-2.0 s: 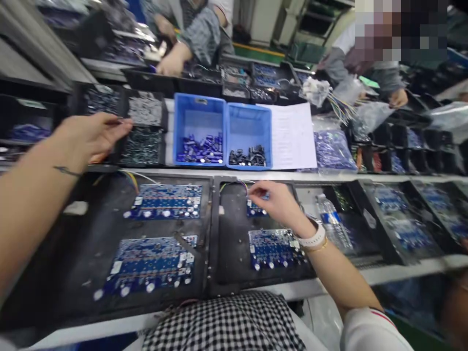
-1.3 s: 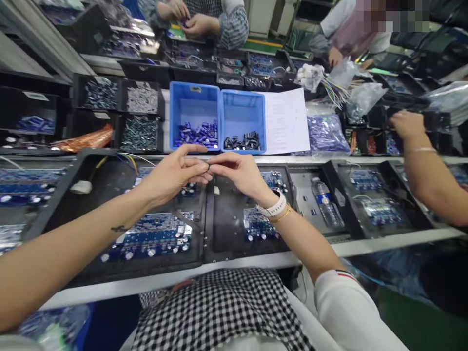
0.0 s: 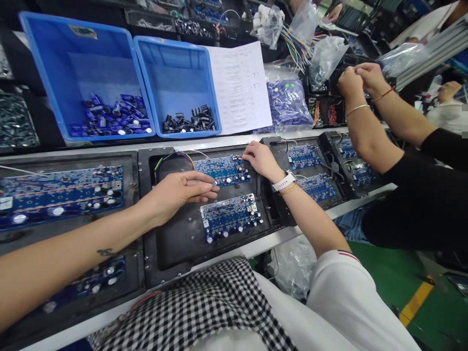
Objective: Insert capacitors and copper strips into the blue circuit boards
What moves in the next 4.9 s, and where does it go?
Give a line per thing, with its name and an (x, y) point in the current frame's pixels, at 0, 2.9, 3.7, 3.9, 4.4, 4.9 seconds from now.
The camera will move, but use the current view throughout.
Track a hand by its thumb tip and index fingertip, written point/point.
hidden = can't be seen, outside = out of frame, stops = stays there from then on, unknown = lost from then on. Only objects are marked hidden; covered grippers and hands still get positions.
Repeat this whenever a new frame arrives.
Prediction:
small bunch of copper strips: hidden hidden (180, 234) (179, 212) (171, 207) (177, 206)
right hand: (243, 155)/(243, 159) (258, 198)/(255, 202) (243, 185)/(231, 187) (227, 165)/(219, 168) (219, 173)/(212, 171) (215, 175)/(209, 176)

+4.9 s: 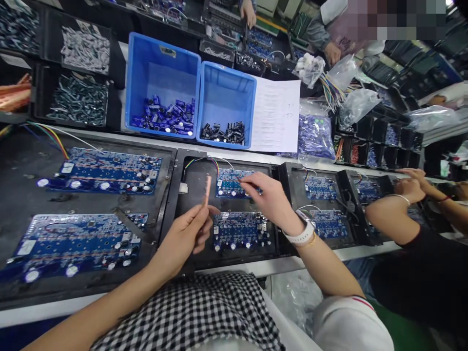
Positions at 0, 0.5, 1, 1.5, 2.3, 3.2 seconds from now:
small bunch of copper strips: (204, 207) (203, 215) (209, 213) (211, 229) (213, 227) hidden
left hand: (210, 207)/(213, 216) (209, 209)/(205, 221) (213, 210)/(210, 221) (220, 228)/(222, 225) (213, 230)/(216, 222) (195, 230)/(194, 214)
right hand: (242, 187)/(237, 187) (234, 189)/(229, 191) (237, 190)/(232, 193) (257, 230)/(250, 228) (240, 232)/(230, 229) (236, 240)/(228, 242)

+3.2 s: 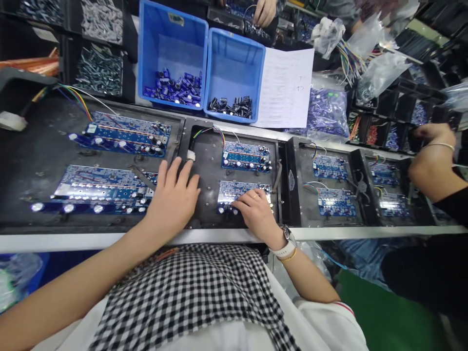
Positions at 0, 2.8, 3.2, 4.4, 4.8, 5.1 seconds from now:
black tray with two blue circuit boards: (230, 177) (79, 170) stops
black tray with two wired blue circuit boards: (328, 185) (246, 180) (231, 180) (235, 175) stops
thick bunch of copper strips: hidden outside outside (206, 163) (204, 167) (203, 167)
left hand: (198, 189)/(199, 177) outside (17, 46)/(28, 63) (223, 168)/(218, 173) (221, 168)/(218, 177) (221, 174)/(221, 179)
right hand: (238, 205)/(231, 207) (194, 202)/(200, 199) (179, 192)/(178, 192) (242, 149)/(237, 152) (242, 153)/(235, 152) (250, 140)/(245, 144)

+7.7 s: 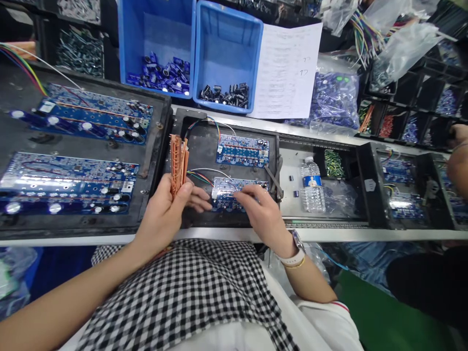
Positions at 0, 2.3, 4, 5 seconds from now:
thick bunch of copper strips: (178, 174) outside stops
right hand: (241, 202)/(231, 198) (119, 242)/(104, 230) (231, 135)/(228, 141) (102, 197)/(88, 192)

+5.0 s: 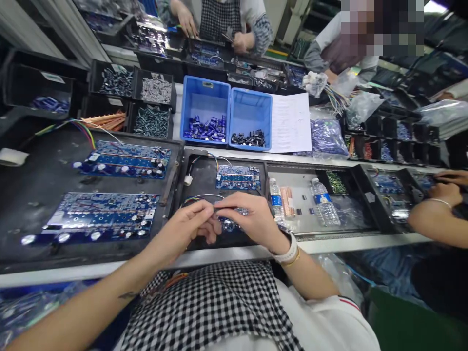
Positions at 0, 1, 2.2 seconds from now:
left hand: (215, 207)/(216, 218) (228, 243)/(227, 240) (222, 246)/(229, 242)
right hand: (219, 213)/(213, 210) (266, 203)/(262, 206) (268, 211)/(260, 211)

